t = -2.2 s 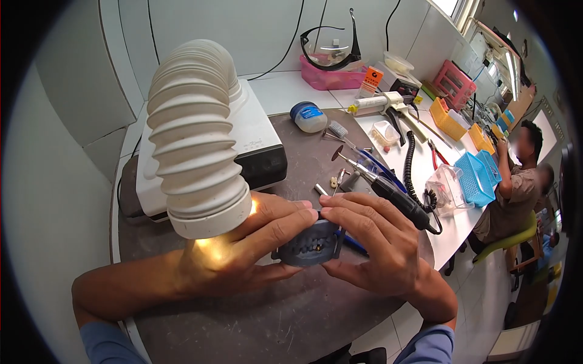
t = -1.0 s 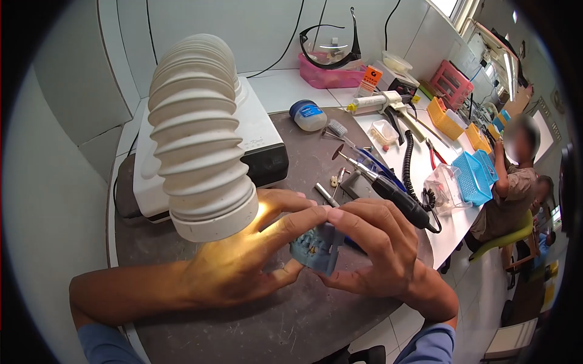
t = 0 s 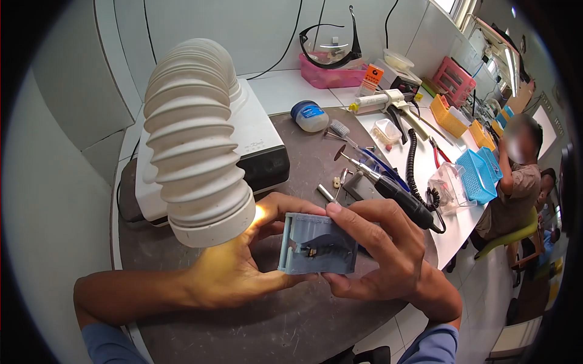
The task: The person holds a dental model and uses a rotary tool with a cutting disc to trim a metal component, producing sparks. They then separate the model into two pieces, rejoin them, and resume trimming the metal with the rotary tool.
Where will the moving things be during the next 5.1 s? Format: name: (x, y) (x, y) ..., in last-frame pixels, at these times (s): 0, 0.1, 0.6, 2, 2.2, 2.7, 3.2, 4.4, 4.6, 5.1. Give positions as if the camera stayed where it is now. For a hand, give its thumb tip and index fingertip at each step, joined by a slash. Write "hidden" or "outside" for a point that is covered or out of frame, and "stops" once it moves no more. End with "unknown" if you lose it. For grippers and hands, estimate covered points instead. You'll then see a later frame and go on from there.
blue dental arch model with metal post: (316, 261) (317, 262) (314, 260) (327, 270) (327, 270) (323, 252) (316, 246) (293, 260) (300, 235) (296, 210)
plain blue dental arch model: (320, 227) (320, 228) (320, 228) (325, 231) (325, 232) (324, 218) (330, 224) (316, 258) (316, 258) (309, 251)
left hand: (313, 279)/(317, 215) (315, 282)/(317, 217) (313, 278)/(319, 212) (313, 303)/(314, 225) (315, 305)/(312, 230) (320, 278)/(308, 210) (299, 241)/(286, 205) (296, 222)/(306, 207) (289, 211)/(310, 213) (288, 220)/(289, 201)
right hand: (331, 266)/(334, 204) (331, 268)/(334, 204) (331, 266)/(333, 208) (338, 285)/(341, 207) (337, 288)/(338, 209) (329, 275)/(341, 204) (332, 241)/(341, 225) (319, 251)/(311, 226) (326, 240)/(324, 216) (311, 271)/(332, 240)

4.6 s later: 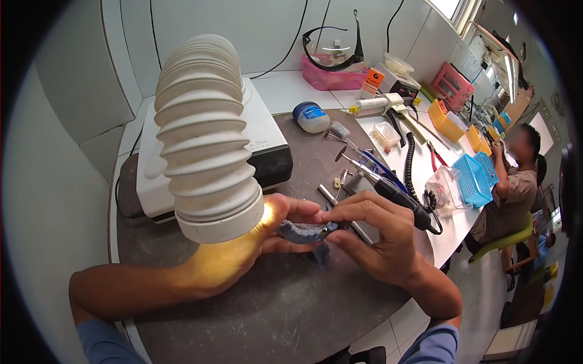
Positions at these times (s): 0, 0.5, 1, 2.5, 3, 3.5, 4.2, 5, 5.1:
blue dental arch model with metal post: (303, 233) (300, 208) (300, 208) (294, 225) (295, 233) stops
plain blue dental arch model: (319, 254) (311, 249) (315, 207) stops
rotary handpiece with cutting disc: (393, 194) (393, 194) (390, 190) (362, 232) (361, 238) stops
left hand: (295, 208)/(313, 212) (292, 218)/(292, 199) (295, 212)/(296, 195) (301, 235)/(304, 207) (300, 244)/(304, 220) (298, 250)/(309, 214) stops
right hand: (328, 238)/(327, 215) (312, 269)/(333, 239) (368, 197)/(383, 188) (322, 254)/(370, 241) (323, 261)/(368, 243) stops

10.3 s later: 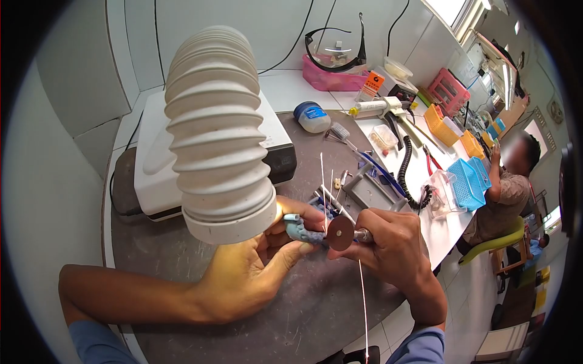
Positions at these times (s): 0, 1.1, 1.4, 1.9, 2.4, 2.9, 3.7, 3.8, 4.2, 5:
blue dental arch model with metal post: (303, 234) (304, 233) (303, 233) (303, 234) (309, 242) stops
left hand: (308, 249)/(315, 219) (305, 249)/(314, 219) (307, 249)/(314, 220) (307, 248)/(314, 216) (312, 253)/(301, 232) (312, 260)/(303, 234) stops
right hand: (327, 258)/(368, 240) (327, 258)/(366, 240) (327, 260)/(366, 240) (327, 258)/(367, 240) (335, 239)/(372, 235) stops

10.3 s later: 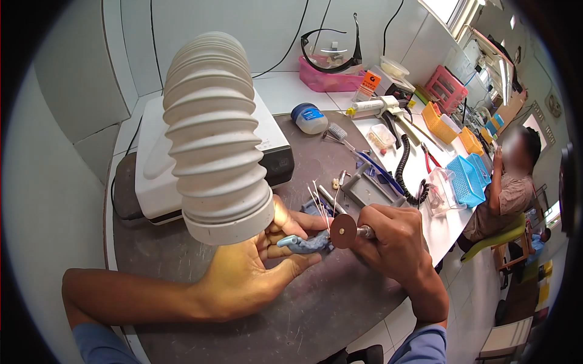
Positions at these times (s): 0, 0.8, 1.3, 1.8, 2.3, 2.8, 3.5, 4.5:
blue dental arch model with metal post: (306, 245) (306, 245) (307, 245) (307, 246) (307, 246) (306, 245) (308, 246) (310, 220)
rotary handpiece with cutting disc: (368, 232) (369, 232) (369, 234) (369, 234) (369, 234) (369, 234) (370, 234) (382, 225)
left hand: (312, 260)/(299, 235) (313, 262)/(301, 236) (315, 260)/(300, 236) (313, 262)/(301, 237) (314, 263)/(300, 236) (313, 260)/(303, 236) (316, 261)/(303, 238) (303, 227)/(302, 198)

